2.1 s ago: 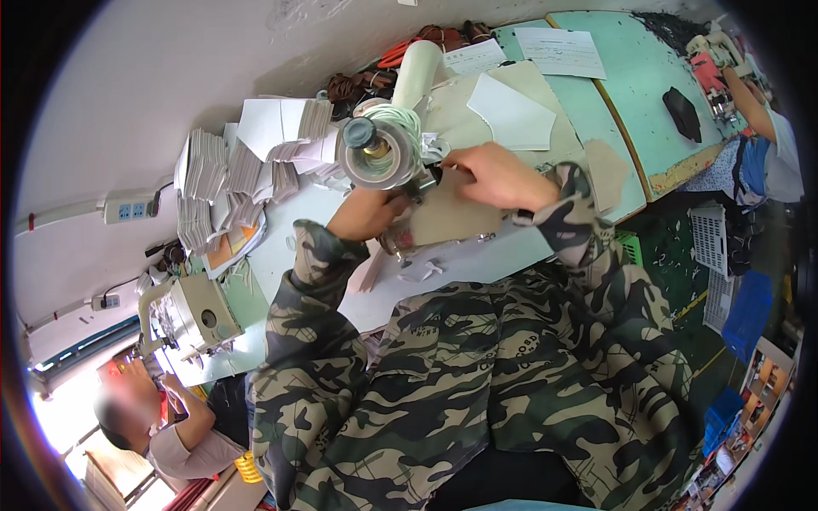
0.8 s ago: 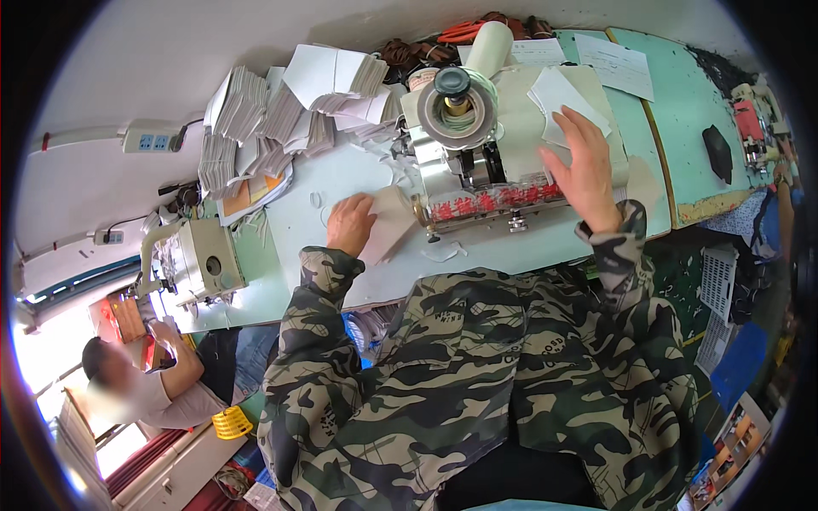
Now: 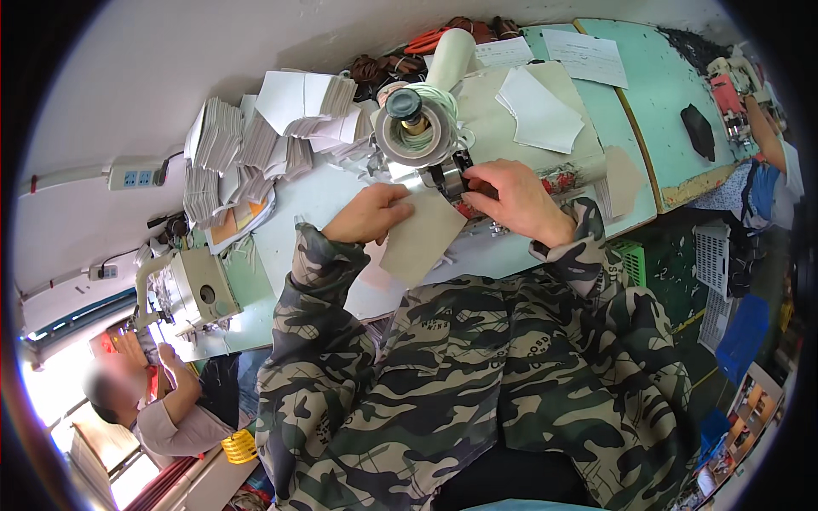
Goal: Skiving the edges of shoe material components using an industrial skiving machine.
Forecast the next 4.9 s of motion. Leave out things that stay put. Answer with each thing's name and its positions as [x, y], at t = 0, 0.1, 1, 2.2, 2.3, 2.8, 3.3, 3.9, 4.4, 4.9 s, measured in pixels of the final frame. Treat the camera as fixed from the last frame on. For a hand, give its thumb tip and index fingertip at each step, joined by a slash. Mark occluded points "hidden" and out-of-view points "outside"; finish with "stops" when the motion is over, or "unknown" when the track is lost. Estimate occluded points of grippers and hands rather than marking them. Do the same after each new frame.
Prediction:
beige and white shoe panel: [423, 238] [442, 229] [469, 205] [555, 114] [555, 114] [555, 114] [555, 114] hidden hidden hidden
beige and white shoe panel: [374, 266] [374, 266] [374, 266] [461, 226] [482, 223] [422, 236] [496, 128] [561, 116] stops
beige and white shoe panel: hidden hidden hidden [384, 258] [384, 258] [384, 258] [384, 258] [384, 258] [372, 250] [423, 240]
left hand: [412, 208]/[412, 212] [428, 197]/[425, 206] [433, 189]/[436, 177] [435, 187]/[434, 186] [427, 189]/[420, 197] [410, 202]/[408, 212] [398, 186]/[396, 177] [363, 237]/[357, 224] [357, 225]/[352, 218] [414, 190]/[409, 195]
right hand: [469, 200]/[468, 180] [469, 188]/[470, 165] [487, 184]/[477, 152] [468, 188]/[467, 163] [476, 195]/[478, 173] [469, 224]/[473, 218] [517, 138]/[510, 112] [471, 241]/[471, 221] [487, 224]/[486, 205] [481, 208]/[481, 183]

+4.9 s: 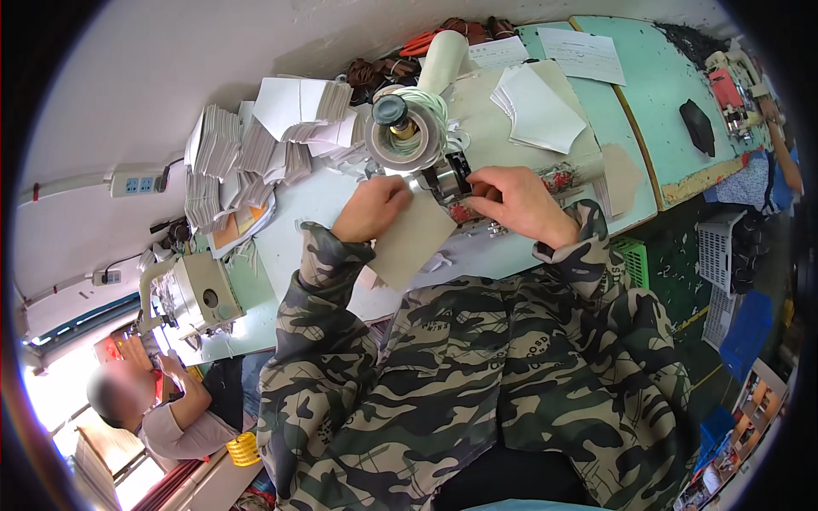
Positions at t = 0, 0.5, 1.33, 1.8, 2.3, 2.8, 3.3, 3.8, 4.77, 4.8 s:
beige and white shoe panel: [412, 240] [457, 237] [490, 96] [545, 109] [545, 109] [545, 109] [545, 109] [545, 109] hidden hidden
beige and white shoe panel: hidden hidden [376, 254] [374, 247] [415, 239] [458, 240] [411, 234] [494, 87] [543, 110] [543, 110]
beige and white shoe panel: hidden hidden hidden hidden hidden hidden [371, 258] [371, 258] [375, 242] [377, 240]
left hand: [407, 192]/[402, 197] [425, 234]/[421, 249] [383, 207]/[376, 203] [358, 228]/[353, 215] [405, 203]/[404, 203] [418, 233]/[413, 248] [399, 199]/[399, 207] [374, 202]/[364, 193] [366, 229]/[357, 215] [366, 227]/[357, 212]
right hand: [473, 208]/[473, 183] [464, 206]/[466, 202] [508, 134]/[506, 110] [472, 228]/[472, 209] [468, 204]/[467, 179] [458, 210]/[459, 207] [464, 216]/[465, 208] [523, 109]/[525, 89] [480, 226]/[478, 210] [481, 227]/[479, 210]

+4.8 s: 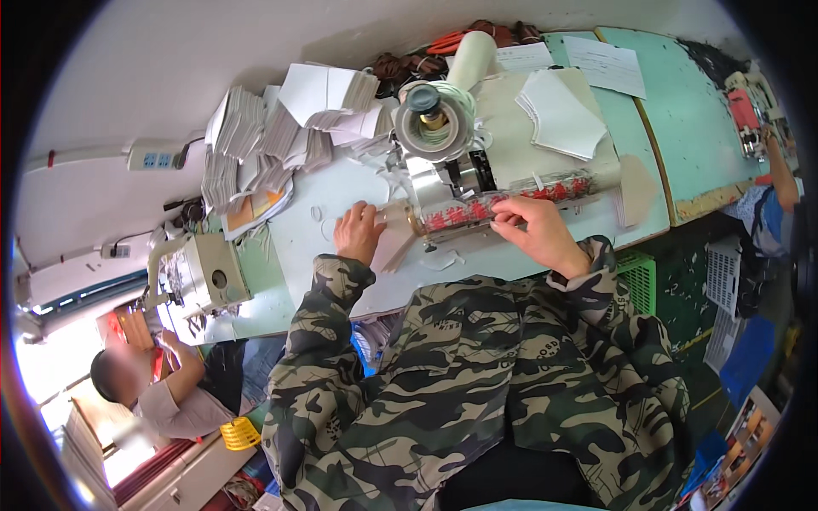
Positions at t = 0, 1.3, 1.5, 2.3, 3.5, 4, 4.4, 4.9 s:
beige and white shoe panel: [392, 235] [441, 249] [426, 231] [569, 116] [569, 116] [569, 116] [569, 116] hidden
beige and white shoe panel: hidden hidden [394, 245] [394, 245] [481, 227] [423, 229] [497, 128] [565, 117]
left hand: [381, 221]/[373, 206] [427, 219]/[423, 231] [414, 200]/[411, 210] [379, 222]/[373, 212] [437, 216]/[441, 224] [415, 196]/[415, 203] [413, 187]/[413, 183] [380, 225]/[372, 216]
right hand: [497, 228]/[496, 212] [474, 231]/[478, 222] [479, 215]/[481, 202] [510, 203]/[513, 187] [481, 208]/[483, 200] [479, 213]/[480, 198] [525, 154]/[514, 133] [480, 226]/[482, 211]

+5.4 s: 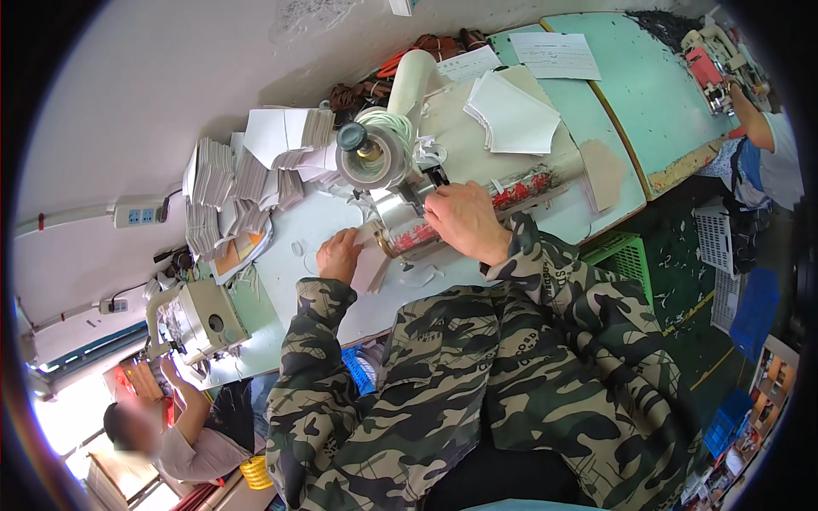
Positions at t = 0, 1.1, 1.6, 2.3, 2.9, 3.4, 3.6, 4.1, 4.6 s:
beige and white shoe panel: [368, 259] [389, 261] [449, 231] [398, 246] [518, 115] stops
beige and white shoe panel: hidden hidden hidden [362, 267] [362, 267] [369, 283] [400, 259] [453, 228] [396, 248]
left hand: [360, 248]/[355, 234] [392, 223]/[389, 233] [397, 219]/[400, 215] [392, 218]/[393, 221] [360, 252]/[352, 238] [366, 257]/[368, 263] [387, 228]/[385, 241] [401, 218]/[400, 214] [384, 218]/[385, 227]
right hand: [427, 218]/[432, 205] [446, 216]/[447, 204] [447, 214]/[447, 198] [450, 218]/[443, 192] [477, 196]/[480, 174] [471, 213]/[470, 196] [454, 213]/[452, 197] [456, 212]/[453, 191] [445, 232]/[448, 223]

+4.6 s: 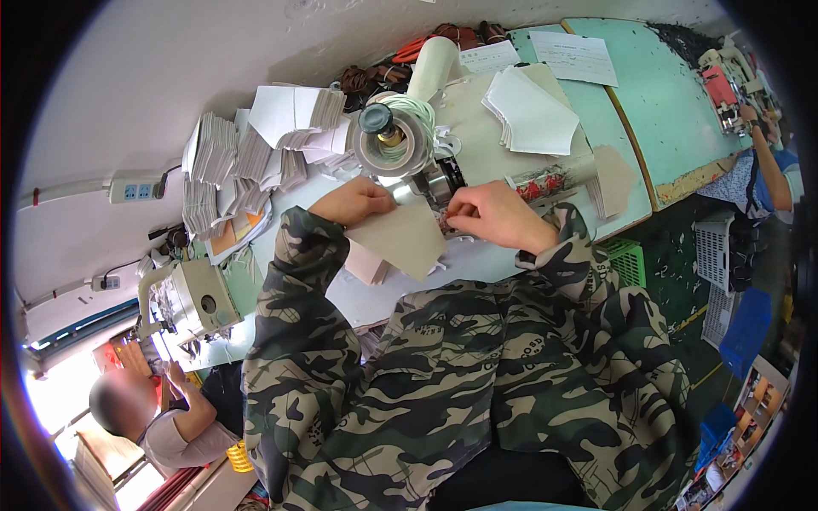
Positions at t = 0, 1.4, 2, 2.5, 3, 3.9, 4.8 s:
beige and white shoe panel: [403, 238] [537, 109] [537, 109] [537, 109] [537, 109] hidden hidden
beige and white shoe panel: [363, 264] [370, 249] [410, 247] [460, 227] [401, 237] [543, 110] [543, 110]
beige and white shoe panel: hidden hidden hidden hidden [366, 256] [366, 256] [402, 244]
left hand: [390, 205]/[390, 214] [361, 237]/[357, 219] [400, 217]/[397, 221] [413, 215]/[413, 216] [392, 208]/[391, 217] [360, 232]/[352, 226] [389, 212]/[386, 219]
right hand: [453, 224]/[457, 215] [499, 164]/[502, 134] [463, 209]/[462, 187] [458, 209]/[458, 198] [455, 219]/[457, 209] [478, 207]/[479, 190] [468, 204]/[467, 187]

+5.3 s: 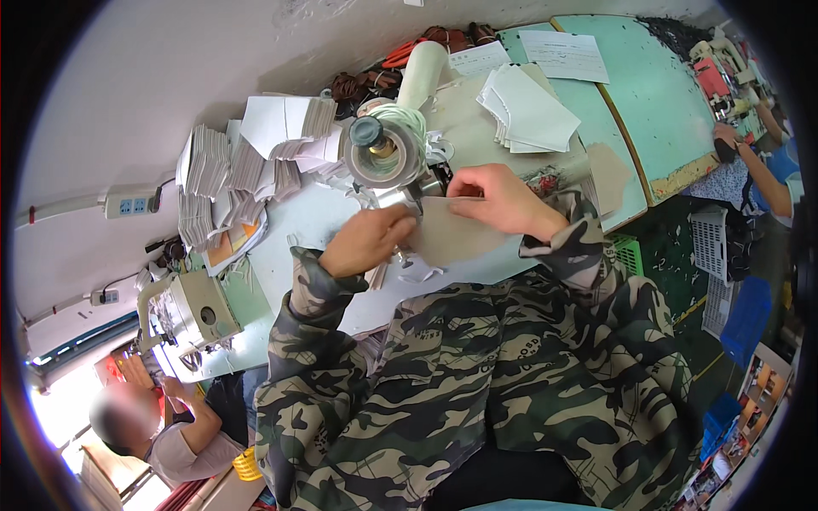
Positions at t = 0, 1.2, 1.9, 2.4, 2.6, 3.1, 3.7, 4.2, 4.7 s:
beige and white shoe panel: [455, 231] [542, 111] [542, 111] [542, 111] [542, 111] [542, 111] hidden hidden hidden
beige and white shoe panel: hidden [366, 253] [421, 245] [436, 255] [423, 256] [434, 226] [538, 111] stops
beige and white shoe panel: hidden hidden hidden hidden hidden [367, 258] [367, 258] [398, 258] [460, 233]
left hand: [410, 226]/[409, 231] [361, 239]/[348, 228] [411, 211]/[409, 217] [408, 237]/[403, 253] [405, 235]/[399, 249] [411, 200]/[412, 200] [360, 239]/[351, 228] [390, 232]/[391, 234] [407, 210]/[411, 210]
right hand: [452, 212]/[453, 200] [483, 198]/[487, 177] [456, 209]/[450, 180] [444, 224]/[447, 219] [445, 231]/[449, 228] [458, 195]/[451, 164] [469, 216]/[469, 193] [461, 220]/[458, 202] [457, 209]/[453, 184]

